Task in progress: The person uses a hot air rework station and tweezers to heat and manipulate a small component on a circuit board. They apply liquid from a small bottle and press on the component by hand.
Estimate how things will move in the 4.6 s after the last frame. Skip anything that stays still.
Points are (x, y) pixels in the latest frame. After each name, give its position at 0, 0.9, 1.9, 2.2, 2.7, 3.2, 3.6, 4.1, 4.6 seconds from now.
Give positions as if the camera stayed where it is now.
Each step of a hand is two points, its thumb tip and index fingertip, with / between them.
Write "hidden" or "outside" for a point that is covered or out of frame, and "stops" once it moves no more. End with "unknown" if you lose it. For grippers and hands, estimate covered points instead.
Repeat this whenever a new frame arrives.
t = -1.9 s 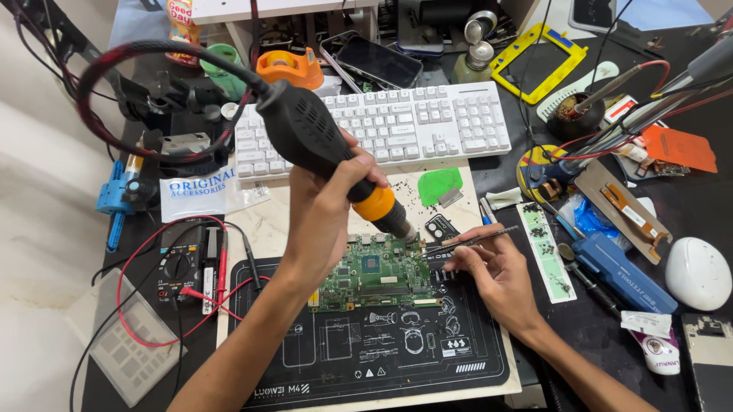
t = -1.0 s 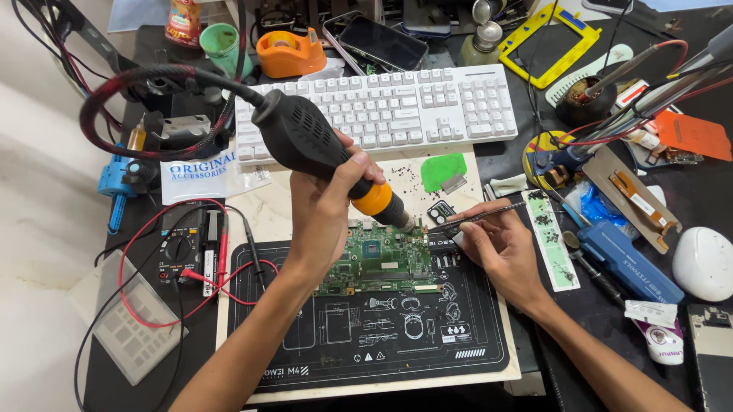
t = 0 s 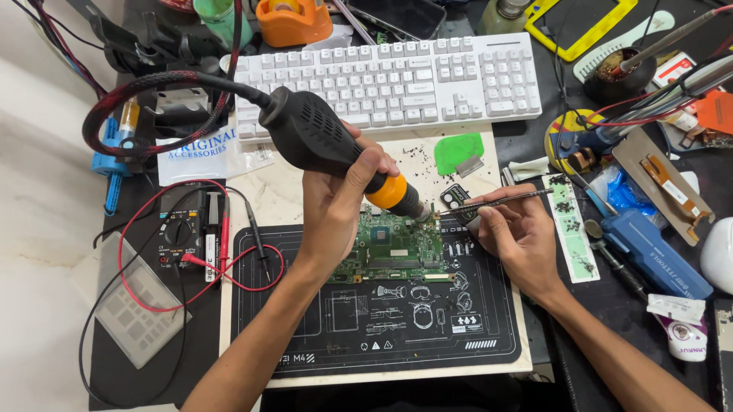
black and orange hot air gun: (341, 153) (354, 164) (363, 165) (362, 165) (361, 165) (357, 162) (351, 160) stops
left hand: (370, 156)/(362, 136) (385, 164)/(376, 144) (388, 169)/(382, 145) (388, 168)/(382, 146) (389, 169)/(382, 145) (386, 165)/(379, 143) (381, 163)/(375, 139) stops
right hand: (485, 213)/(488, 201) (482, 211)/(483, 199) (481, 212)/(481, 199) (482, 212)/(482, 199) (482, 211)/(483, 198) (482, 211)/(483, 198) (471, 219)/(472, 207) stops

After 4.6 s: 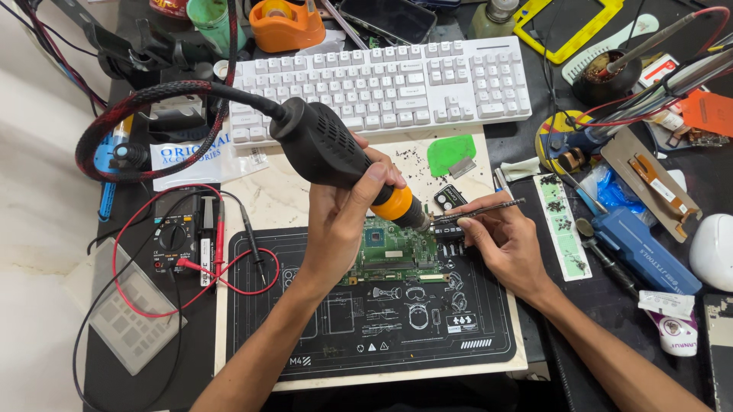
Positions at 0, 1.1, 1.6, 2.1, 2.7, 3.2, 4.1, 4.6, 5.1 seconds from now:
black and orange hot air gun: (345, 165) (352, 164) (351, 164) (349, 165) (350, 164) (370, 141) (435, 98) (433, 99) (429, 99)
thin dark metal tweezers: (478, 212) (476, 211) (476, 209) (478, 208) (528, 178) (553, 153) (551, 153) (546, 153) (545, 156)
left hand: (377, 169)/(371, 143) (380, 167)/(375, 145) (378, 167)/(373, 145) (377, 168)/(370, 145) (378, 170)/(372, 147) (397, 144)/(388, 122) (460, 93)/(447, 77) (459, 92)/(446, 79) (452, 91)/(441, 77)
right hand: (465, 224)/(466, 211) (463, 223)/(464, 209) (464, 222)/(464, 208) (466, 221)/(468, 207) (513, 188)/(523, 174) (534, 162)/(544, 150) (532, 164)/(539, 152) stops

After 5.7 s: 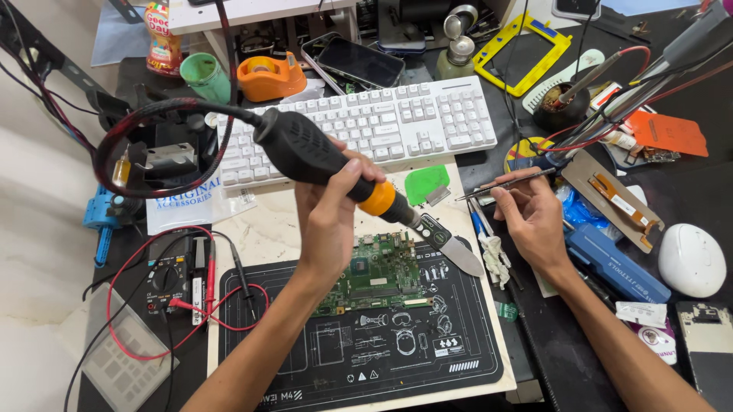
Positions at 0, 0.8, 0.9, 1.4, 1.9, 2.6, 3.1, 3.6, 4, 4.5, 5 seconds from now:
black and orange hot air gun: (332, 167) (291, 192) (292, 192) (306, 198) (310, 199) stops
thin dark metal tweezers: (505, 184) (461, 230) (459, 234) (449, 241) stops
left hand: (353, 167)/(344, 150) (312, 195)/(304, 171) (312, 196)/(306, 172) (324, 203)/(320, 178) (330, 206)/(326, 180) stops
right hand: (495, 192)/(500, 182) (454, 242)/(456, 229) (450, 246)/(453, 233) (439, 252)/(439, 240) stops

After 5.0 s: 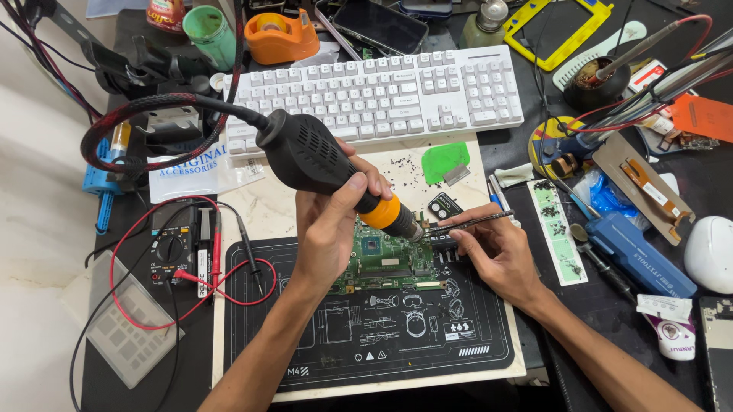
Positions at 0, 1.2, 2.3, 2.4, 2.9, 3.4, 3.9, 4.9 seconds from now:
black and orange hot air gun: (334, 174) (318, 166) (329, 171) (330, 172) (329, 170) (329, 173) (333, 172) (338, 174)
left hand: (358, 180)/(353, 153) (337, 174)/(333, 146) (353, 180)/(349, 151) (353, 180)/(349, 151) (353, 179)/(349, 151) (353, 181)/(349, 152) (356, 181)/(351, 153) (361, 183)/(355, 155)

